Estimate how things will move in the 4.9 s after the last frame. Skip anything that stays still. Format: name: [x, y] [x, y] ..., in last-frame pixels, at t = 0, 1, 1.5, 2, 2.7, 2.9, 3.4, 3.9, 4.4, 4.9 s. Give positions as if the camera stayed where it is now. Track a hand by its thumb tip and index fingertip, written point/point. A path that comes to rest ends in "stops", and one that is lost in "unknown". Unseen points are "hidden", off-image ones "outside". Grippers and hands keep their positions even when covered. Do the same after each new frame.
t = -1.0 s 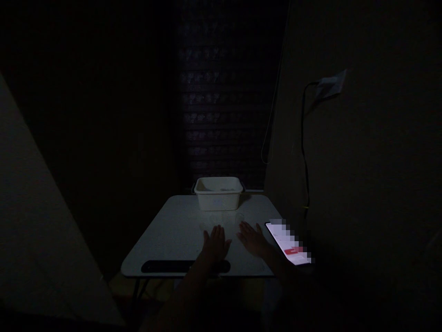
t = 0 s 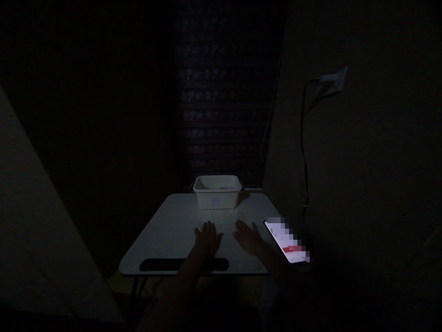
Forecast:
left hand: [221, 234]/[215, 225] [212, 235]/[204, 226] [209, 237]/[205, 227] [211, 236]/[204, 226] [227, 242]/[220, 229] [223, 238]/[216, 228] [221, 238]/[217, 228] [228, 241]/[224, 231] [223, 237]/[217, 228] [225, 237]/[220, 230]

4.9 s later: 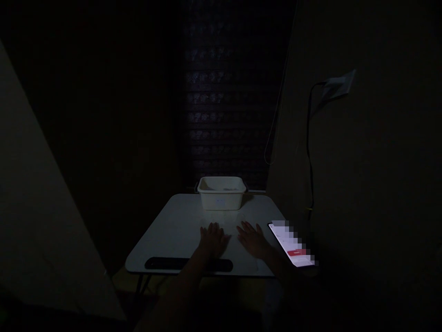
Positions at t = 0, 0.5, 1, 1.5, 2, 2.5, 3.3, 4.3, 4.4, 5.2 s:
left hand: [228, 238]/[223, 231] [228, 236]/[225, 231] [223, 237]/[219, 231] [228, 239]/[225, 234] [228, 237]/[224, 232] [219, 237]/[217, 233] [217, 239]/[215, 235] [224, 234]/[221, 229] stops
right hand: [239, 237]/[236, 228] [234, 235]/[232, 228] [245, 234]/[242, 228] [237, 234]/[235, 229] [237, 236]/[234, 229] [243, 237]/[239, 231] [237, 237]/[234, 232] [244, 230]/[242, 230] stops

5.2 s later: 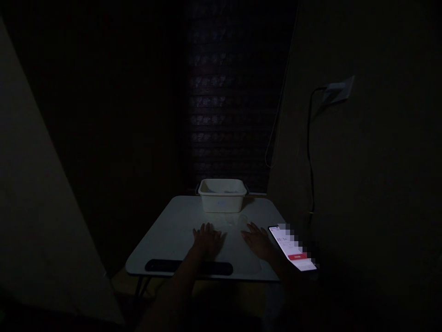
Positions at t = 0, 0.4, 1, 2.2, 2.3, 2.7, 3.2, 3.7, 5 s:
left hand: [221, 238]/[219, 233] [230, 239]/[228, 236] [229, 238]/[227, 233] [222, 240]/[220, 235] [221, 239]/[218, 235] [235, 236]/[231, 231] [222, 237]/[220, 233] [222, 238]/[219, 233] [227, 236]/[225, 229]
right hand: [244, 236]/[242, 234] [236, 237]/[234, 237] [238, 236]/[235, 233] [245, 239]/[240, 235] [247, 238]/[243, 235] [235, 237]/[230, 234] [248, 238]/[239, 230] [248, 240]/[238, 232] [239, 238]/[231, 232]

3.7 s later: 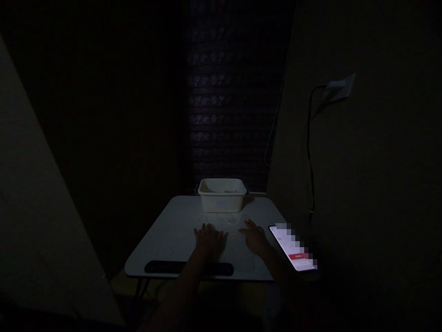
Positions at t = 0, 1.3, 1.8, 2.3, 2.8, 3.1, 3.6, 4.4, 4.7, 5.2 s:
right hand: [248, 240]/[239, 232] [239, 237]/[231, 232] [256, 239]/[245, 231] [248, 241]/[238, 234] [249, 239]/[238, 230] [244, 241]/[233, 235] [249, 240]/[237, 234] [255, 243]/[244, 238] stops

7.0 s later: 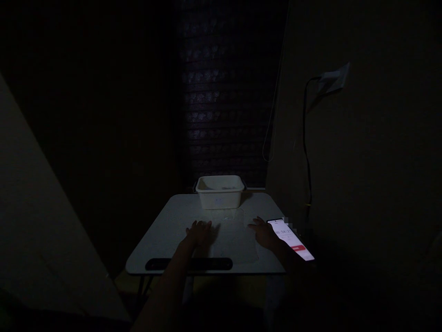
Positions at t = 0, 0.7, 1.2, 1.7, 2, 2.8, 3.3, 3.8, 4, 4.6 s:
left hand: [210, 232]/[210, 223] [209, 235]/[210, 226] [211, 237]/[212, 229] [212, 236]/[213, 229] stops
right hand: [258, 235]/[248, 227] [249, 234]/[240, 230] [245, 230]/[239, 226] [244, 230]/[238, 226] [245, 229]/[238, 226] [246, 230]/[239, 230] [245, 231]/[239, 231] [246, 231]/[239, 232] [246, 230]/[241, 233] [243, 228]/[240, 231]

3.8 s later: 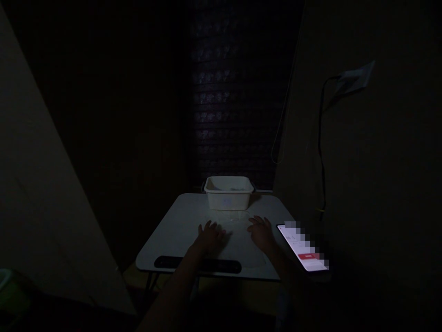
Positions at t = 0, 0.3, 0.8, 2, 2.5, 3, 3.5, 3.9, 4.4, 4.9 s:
left hand: [225, 233]/[223, 229] [224, 233]/[223, 228] [224, 234]/[224, 231] [224, 234]/[223, 231] [224, 235]/[224, 232] [231, 241]/[228, 228] [230, 242]/[223, 229] [237, 242]/[234, 230] [235, 243]/[231, 230] [223, 240]/[216, 226]

